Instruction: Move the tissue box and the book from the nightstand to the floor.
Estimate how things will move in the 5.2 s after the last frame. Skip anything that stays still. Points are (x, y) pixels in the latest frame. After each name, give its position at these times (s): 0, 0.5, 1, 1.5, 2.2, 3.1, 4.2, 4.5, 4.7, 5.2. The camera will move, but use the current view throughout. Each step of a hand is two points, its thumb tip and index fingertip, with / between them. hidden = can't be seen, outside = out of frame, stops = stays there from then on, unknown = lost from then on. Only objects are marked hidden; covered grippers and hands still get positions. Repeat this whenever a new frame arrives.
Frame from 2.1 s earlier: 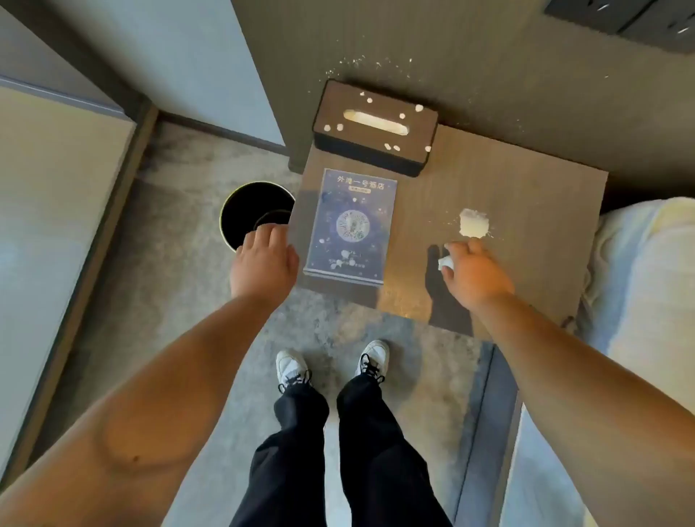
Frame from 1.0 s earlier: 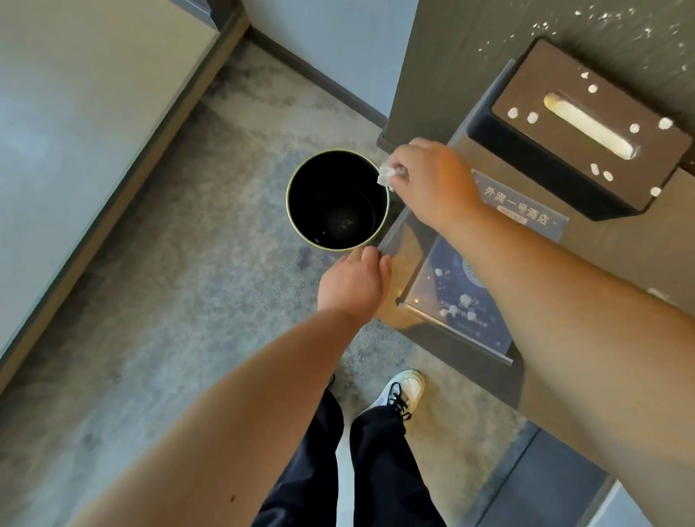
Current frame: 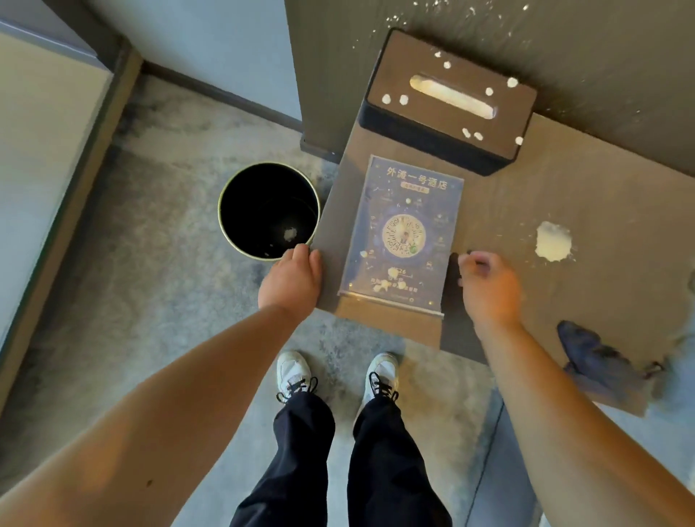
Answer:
blue book-like sign with QR code: (403, 236) (404, 236) (398, 235) (196, 338) (185, 460) (196, 445) (131, 503) stops
left hand: (312, 249)/(309, 263) (343, 233)/(336, 251) (341, 243)/(347, 257) (163, 382)/(180, 384) (188, 480)/(197, 483) (199, 455)/(206, 456) (150, 448)/(155, 440) (151, 387)/(162, 378) (210, 309)/(217, 309) (354, 136)/(355, 149)
right hand: (461, 255)/(463, 258) (448, 255)/(442, 267) (444, 250)/(439, 265) (254, 311)/(256, 322) (208, 422)/(215, 426) (215, 411)/(222, 415) (190, 401)/(204, 388) (240, 335)/(252, 327) (315, 266)/(321, 262) (532, 151)/(520, 152)

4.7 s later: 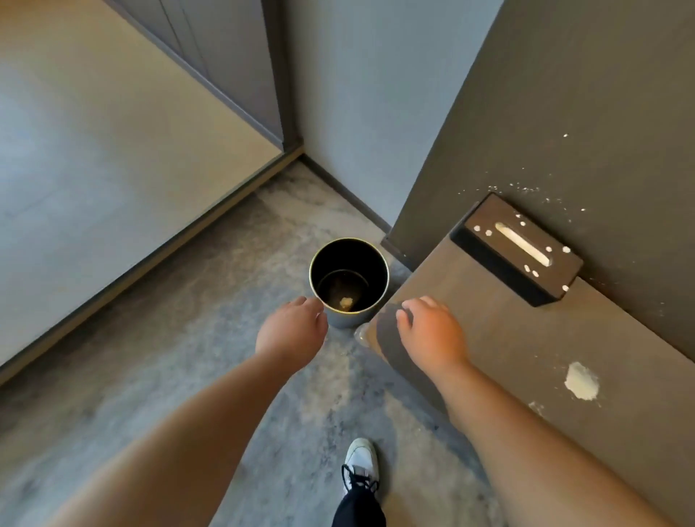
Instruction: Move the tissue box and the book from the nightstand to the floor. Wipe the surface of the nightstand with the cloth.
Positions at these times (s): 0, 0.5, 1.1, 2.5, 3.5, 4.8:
brown tissue box: (521, 247) (521, 247) (513, 255) (241, 352) (257, 375) (247, 370)
left hand: (322, 306)/(319, 311) (454, 240)/(450, 249) (467, 227)/(464, 244) (164, 398)/(182, 388) (219, 410)/(225, 403) (255, 388)/(253, 388)
right hand: (403, 308)/(404, 309) (578, 297)/(568, 296) (574, 274)/(560, 279) (266, 328)/(265, 326) (271, 360)/(266, 357) (292, 369)/(297, 358)

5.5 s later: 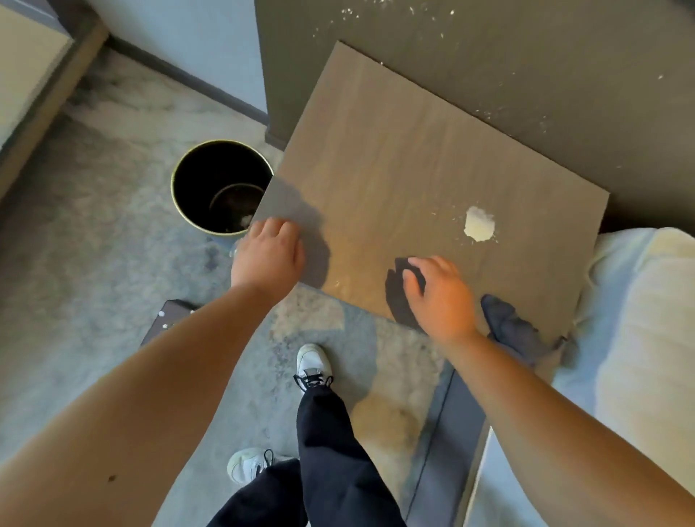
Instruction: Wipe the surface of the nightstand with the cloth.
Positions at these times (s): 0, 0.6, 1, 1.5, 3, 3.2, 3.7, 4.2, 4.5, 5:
dark gray-blue cloth: (514, 330) (498, 318) (427, 95) (389, 205) (422, 260) (406, 291) (555, 181) (525, 189) (469, 282) (475, 320)
left hand: (294, 241)/(289, 238) (316, 236)/(305, 210) (312, 208)/(301, 174) (313, 207)/(301, 175) (349, 213)/(332, 179) stops
right hand: (409, 273)/(411, 262) (495, 330)/(506, 315) (430, 113)/(437, 97) (383, 224)/(397, 228) (412, 273)/(423, 284) (395, 304)/(406, 313) (550, 180)/(555, 180) (516, 193)/(523, 195) (459, 290)/(462, 294) (463, 323)/(463, 319)

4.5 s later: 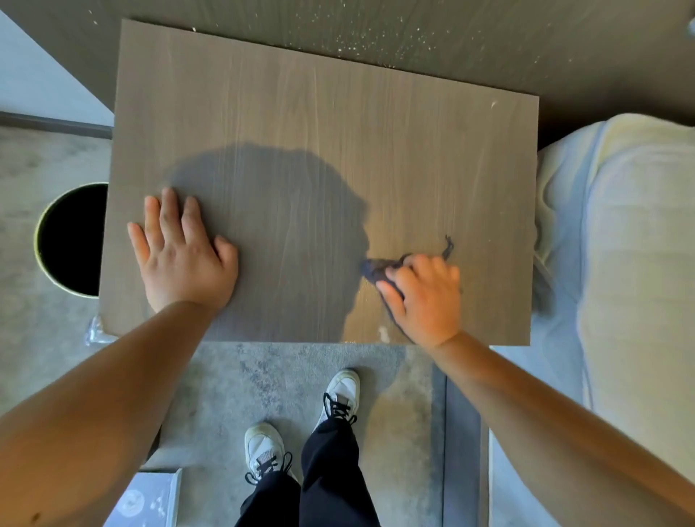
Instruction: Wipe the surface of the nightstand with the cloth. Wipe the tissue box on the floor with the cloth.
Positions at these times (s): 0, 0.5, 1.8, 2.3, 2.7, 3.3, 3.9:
dark gray-blue cloth: (383, 273) (391, 324) (421, 328) (357, 452) (324, 490) (231, 468) (163, 410)
left hand: (217, 240)/(183, 203) (215, 242)/(184, 204) (216, 242)/(185, 204) (226, 237)/(188, 203) (195, 338)/(193, 302) outside/(160, 515) (134, 499)/(140, 487)
right hand: (386, 279)/(395, 280) (392, 325)/(395, 315) (423, 335)/(428, 337) (352, 437)/(356, 433) (309, 453)/(314, 455) (204, 455)/(220, 451) (146, 419)/(149, 410)

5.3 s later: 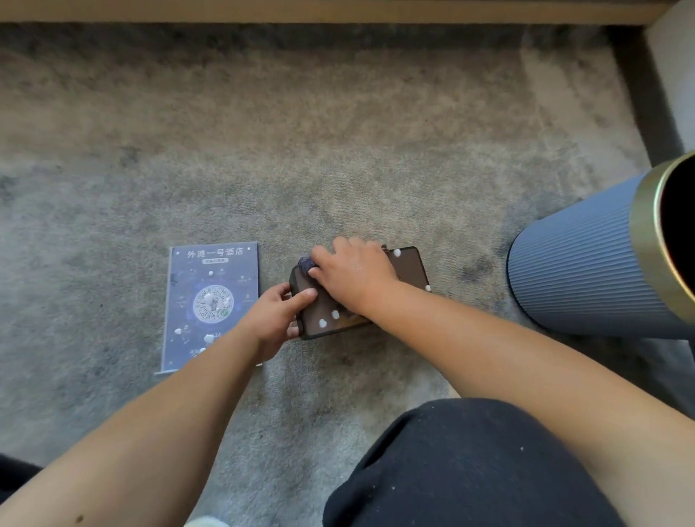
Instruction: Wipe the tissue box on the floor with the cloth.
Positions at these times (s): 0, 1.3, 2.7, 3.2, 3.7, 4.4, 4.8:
brown tissue box: (362, 291) (364, 286) (368, 287) (367, 272) (364, 270) (362, 272) (367, 257)
dark gray-blue cloth: (308, 267) (309, 308) (423, 329) (346, 309) (448, 290) (474, 302) (447, 297)
left hand: (315, 293)/(317, 288) (317, 280)/(320, 289) (318, 277)/(319, 287) (319, 274)/(327, 294) (313, 274)/(320, 293) (307, 265)/(313, 286) (293, 249)/(308, 265)
right hand: (312, 268)/(325, 254) (318, 317)/(330, 308) (420, 318)/(431, 320) (349, 318)/(362, 309) (454, 270)/(462, 278) (474, 267)/(471, 279) (443, 253)/(438, 262)

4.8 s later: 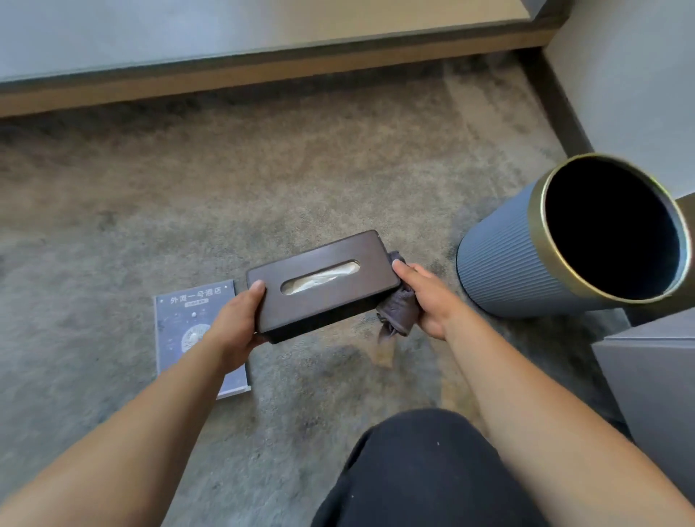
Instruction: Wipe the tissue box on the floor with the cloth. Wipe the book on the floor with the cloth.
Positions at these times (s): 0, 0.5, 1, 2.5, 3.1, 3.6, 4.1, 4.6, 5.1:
blue book-like sign with QR code: (197, 339) (197, 339) (197, 339) (197, 339) (197, 339) (197, 339) (197, 339) (197, 344) (248, 330)
brown tissue box: (323, 281) hidden hidden outside hidden hidden hidden hidden hidden
dark gray-blue cloth: (400, 304) outside hidden outside hidden (520, 429) (293, 387) (276, 331) (274, 299)
left hand: (261, 282)/(277, 294) (161, 50)/(240, 118) unknown
right hand: (389, 267)/(389, 275) outside unknown

